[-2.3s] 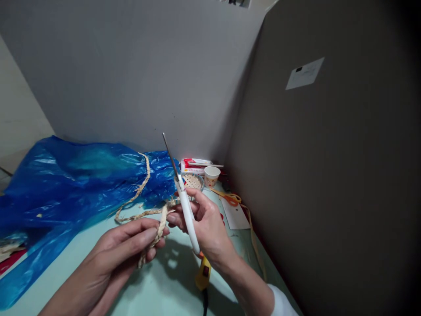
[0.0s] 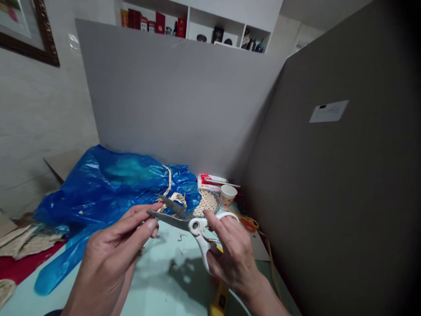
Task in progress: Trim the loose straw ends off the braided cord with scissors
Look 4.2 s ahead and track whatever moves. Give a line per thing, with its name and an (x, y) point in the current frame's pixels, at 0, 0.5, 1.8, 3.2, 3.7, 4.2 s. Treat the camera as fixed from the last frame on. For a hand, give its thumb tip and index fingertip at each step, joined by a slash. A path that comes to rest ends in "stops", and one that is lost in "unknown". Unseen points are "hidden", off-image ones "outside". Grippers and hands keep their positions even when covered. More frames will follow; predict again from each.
white-handled scissors: (196, 227) (195, 229) (219, 209) (197, 228) (200, 229) (202, 220)
braided straw cord: (164, 207) (161, 206) (198, 225) (164, 209) (167, 203) (168, 214)
left hand: (164, 219)/(158, 208) (163, 213)/(157, 206) (186, 253)/(193, 247) (162, 223)/(166, 217) (171, 216)/(171, 218) (173, 224)/(170, 214)
right hand: (214, 242)/(204, 213) (213, 244)/(202, 216) (194, 226)/(206, 212) (215, 246)/(203, 215) (214, 235)/(206, 215) (217, 236)/(203, 218)

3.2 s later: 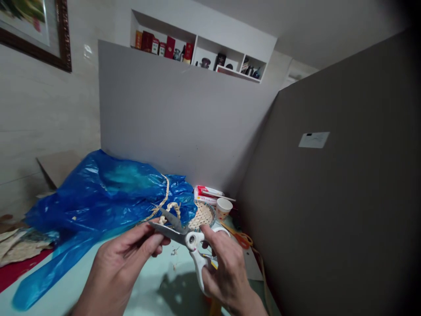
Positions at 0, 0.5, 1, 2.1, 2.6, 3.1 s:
white-handled scissors: (192, 241) (195, 242) (198, 233) (208, 222) (211, 220) (218, 219)
braided straw cord: (162, 219) (166, 214) (166, 225) (183, 254) (186, 249) (189, 252)
left hand: (160, 234)/(163, 228) (170, 227)/(169, 230) (171, 235)/(168, 225) (174, 251)/(175, 256) (182, 261)/(181, 256) (187, 269)/(184, 276)
right hand: (209, 261)/(200, 228) (208, 249)/(202, 228) (211, 251)/(199, 231) (186, 255)/(200, 229) (186, 250)/(202, 226) (197, 243)/(208, 225)

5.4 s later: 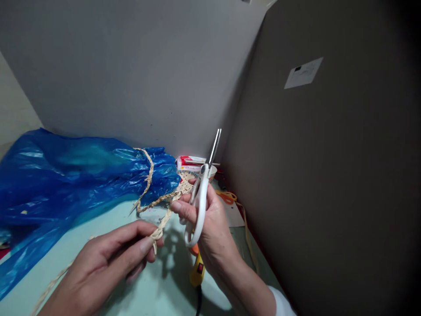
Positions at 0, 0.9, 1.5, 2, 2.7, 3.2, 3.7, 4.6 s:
white-handled scissors: (204, 180) (186, 190) (193, 182) (169, 218) (177, 210) (179, 209) (192, 195) (191, 182)
braided straw cord: (164, 222) (155, 216) (146, 212) (126, 192) (136, 187) (137, 190) (136, 206) (163, 233)
left hand: (155, 234)/(159, 246) (149, 227)/(150, 209) (140, 222)/(141, 212) (120, 204)/(122, 202) (125, 212)/(123, 209) (129, 222)/(128, 210) (128, 217)/(132, 196) (159, 246)/(169, 231)
right hand: (169, 202)/(192, 182) (143, 232)/(174, 188) (155, 218)/(178, 187) (178, 228)/(167, 208) (192, 211)/(180, 188) (196, 210)/(180, 192) (175, 209)/(180, 195) (160, 220)/(175, 190)

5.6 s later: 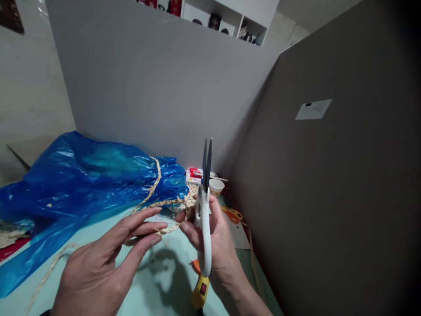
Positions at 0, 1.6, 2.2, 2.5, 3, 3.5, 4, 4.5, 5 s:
white-handled scissors: (204, 200) (204, 245) (204, 248) (204, 250) (203, 250) (203, 249) (202, 249) stops
braided straw cord: (168, 230) (156, 208) (160, 213) (160, 217) (159, 218) (160, 219) (162, 215) stops
right hand: (173, 224)/(195, 201) (225, 266)/(208, 228) (227, 268)/(207, 232) (228, 261)/(208, 232) (226, 255)/(208, 233) (225, 254)/(210, 234) (217, 262)/(203, 235) (215, 260)/(204, 237) (210, 261)/(201, 239)

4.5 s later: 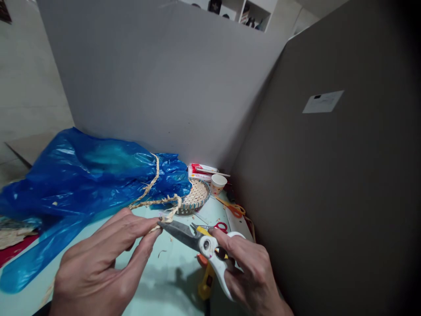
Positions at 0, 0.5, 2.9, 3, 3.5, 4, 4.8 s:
white-handled scissors: (208, 247) (207, 246) (235, 222) (233, 222) (225, 225) (213, 236) (222, 229)
braided straw cord: (170, 215) (171, 213) (201, 256) (200, 256) (199, 254) (187, 237) (209, 249)
left hand: (151, 231)/(162, 230) (151, 231)/(161, 231) (185, 269)/(184, 277) (186, 272)/(184, 272) (198, 266)/(192, 268) (130, 173)/(139, 168) unknown
right hand: (221, 254)/(210, 233) (217, 255)/(208, 235) (212, 246)/(223, 230) (210, 247)/(221, 229) (204, 259)/(215, 231) (200, 275)/(205, 239) (217, 263)/(209, 235)

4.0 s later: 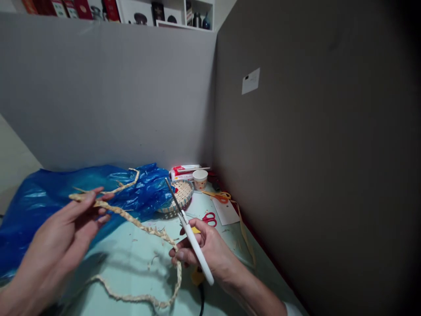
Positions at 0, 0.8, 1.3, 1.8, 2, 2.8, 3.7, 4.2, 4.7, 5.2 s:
white-handled scissors: (187, 228) (190, 220) (198, 214) (200, 211) (203, 211) (200, 214) (187, 227) (191, 221) (186, 230) (188, 230)
braided straw cord: (164, 237) (178, 241) (184, 245) (182, 250) (184, 249) (179, 241) (176, 247) (172, 247) (146, 215) (144, 218)
right hand: (170, 265)/(184, 233) (178, 249)/(183, 228) (184, 241)/(188, 221) (184, 234)/(189, 220) (184, 232)/(190, 218) (181, 234)/(189, 221) (167, 261)/(185, 229) (172, 252)/(190, 224) (192, 245)/(185, 221) (207, 240)/(189, 215)

